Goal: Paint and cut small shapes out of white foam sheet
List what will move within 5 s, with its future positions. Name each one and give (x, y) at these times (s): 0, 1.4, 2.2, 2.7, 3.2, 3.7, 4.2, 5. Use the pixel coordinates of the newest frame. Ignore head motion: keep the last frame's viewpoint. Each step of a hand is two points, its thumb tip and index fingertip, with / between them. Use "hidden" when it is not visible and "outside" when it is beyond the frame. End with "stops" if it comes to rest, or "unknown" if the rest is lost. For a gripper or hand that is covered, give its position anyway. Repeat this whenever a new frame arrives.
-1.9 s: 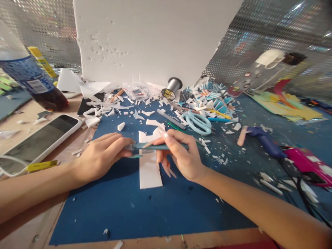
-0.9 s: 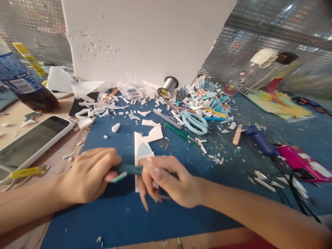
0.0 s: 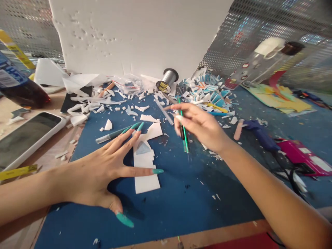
green craft knife: (183, 127) (220, 116) (178, 170) (193, 146) (202, 124) (181, 150) (180, 153) (178, 154)
white foam sheet with painted blue triangle: (145, 160) (144, 161) (139, 167) (139, 167) (139, 167) (145, 164) stops
left hand: (124, 216)/(155, 173) (130, 206)/(154, 171) (124, 150)/(126, 152) (103, 117)/(103, 127) (114, 132)/(116, 98) (126, 218)/(154, 171) (125, 215)/(155, 173) (127, 216)/(154, 172)
right hand: (177, 117)/(168, 111) (231, 90)/(179, 108) (172, 130)/(149, 155) (188, 103)/(166, 132) (196, 105)/(176, 122) (163, 142)/(161, 155) (159, 148)/(163, 156) (158, 146)/(167, 159)

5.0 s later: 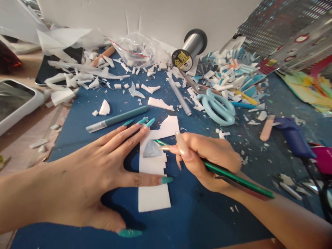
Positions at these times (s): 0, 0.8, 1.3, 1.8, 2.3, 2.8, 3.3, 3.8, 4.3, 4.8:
green craft knife: (210, 167) (204, 169) (204, 173) (206, 176) (207, 181) (207, 187) (209, 191) (210, 196) (210, 201) (210, 205)
right hand: (177, 149)/(188, 168) (170, 152)/(195, 171) (169, 156)/(202, 176) (173, 157)/(207, 181) (173, 161)/(205, 186) (174, 166)/(209, 193) (176, 169)/(202, 195) (178, 173)/(207, 203) (180, 175)/(206, 208) (177, 176)/(202, 212)

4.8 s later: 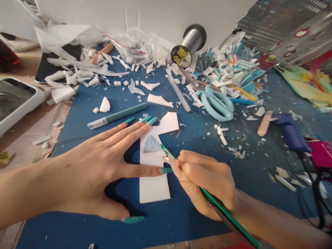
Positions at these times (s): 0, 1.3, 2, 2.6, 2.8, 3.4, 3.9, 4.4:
green craft knife: (207, 194) (232, 157) (202, 151) (197, 151) (196, 151) (198, 151) (200, 147) (204, 146)
left hand: (127, 215)/(162, 171) (130, 214)/(165, 173) (128, 209)/(164, 173) (128, 208)/(164, 173) (127, 209)/(163, 174) (128, 208)/(162, 173) (128, 213)/(163, 172) (127, 213)/(162, 172)
right hand: (177, 170)/(201, 201) (187, 150)/(202, 166) (156, 152)/(183, 162) (149, 152)/(184, 162) (150, 152)/(182, 163) (157, 150)/(189, 165) (164, 147)/(190, 161) (168, 145)/(196, 160)

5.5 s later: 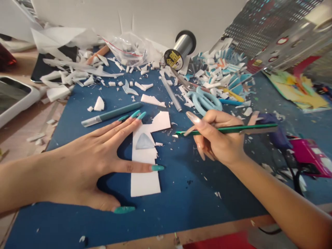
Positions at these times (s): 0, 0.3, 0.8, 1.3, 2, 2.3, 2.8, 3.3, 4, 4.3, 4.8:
green craft knife: (224, 130) (215, 119) (211, 139) (190, 141) (190, 140) (188, 141) (185, 142) (204, 132) (191, 133) (193, 135) (193, 136)
white foam sheet with painted blue triangle: (144, 156) (143, 157) (136, 154) (136, 153) (136, 154) (136, 154) (135, 153) (132, 160) stops
left hand: (119, 209)/(153, 168) (120, 204)/(153, 169) (120, 200)/(150, 156) (125, 198)/(152, 161) (121, 196)/(152, 162) (121, 194)/(152, 162) (121, 193)/(152, 163) (110, 202)/(149, 173) (109, 205)/(149, 174) unknown
right hand: (193, 118)/(198, 135) (181, 105)/(186, 128) (177, 121)/(179, 142) (160, 124)/(167, 145) (158, 125)/(165, 143) (151, 124)/(167, 145) (145, 120)/(160, 145) (169, 117)/(177, 143) (162, 124)/(163, 144) (161, 126)/(164, 146) (159, 125)/(168, 150)

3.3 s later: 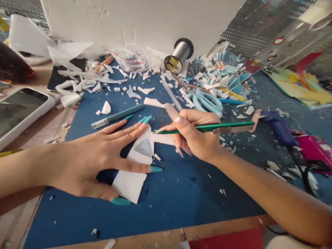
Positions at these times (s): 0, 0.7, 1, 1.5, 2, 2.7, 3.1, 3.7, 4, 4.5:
green craft knife: (203, 128) (192, 130) (193, 131) (193, 132) (191, 136) (212, 134) (230, 131) (215, 130) (217, 135) (215, 137)
white foam sheet with painted blue triangle: (138, 158) (137, 159) (138, 159) (138, 159) (137, 159) (139, 155) (139, 156) (143, 144) stops
right hand: (171, 116)/(179, 140) (165, 122)/(166, 142) (164, 124)/(168, 144) (162, 123)/(172, 147) (154, 126)/(163, 147) (178, 116)/(172, 143) (196, 113)/(177, 135) (171, 114)/(181, 139) (178, 117)/(177, 141) (176, 121)/(173, 143)

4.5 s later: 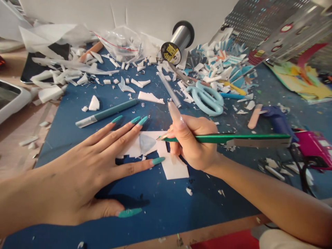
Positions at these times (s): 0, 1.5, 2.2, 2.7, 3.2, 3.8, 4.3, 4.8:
green craft knife: (219, 138) hidden (216, 141) (210, 142) (215, 138) (222, 128) (188, 127) (186, 126)
left hand: (123, 205)/(155, 164) (121, 203)/(153, 164) (118, 200)/(151, 164) (124, 202)/(151, 163) (120, 182)/(151, 162) (116, 166)/(149, 164) (114, 169)/(144, 162) (115, 168)/(145, 162)

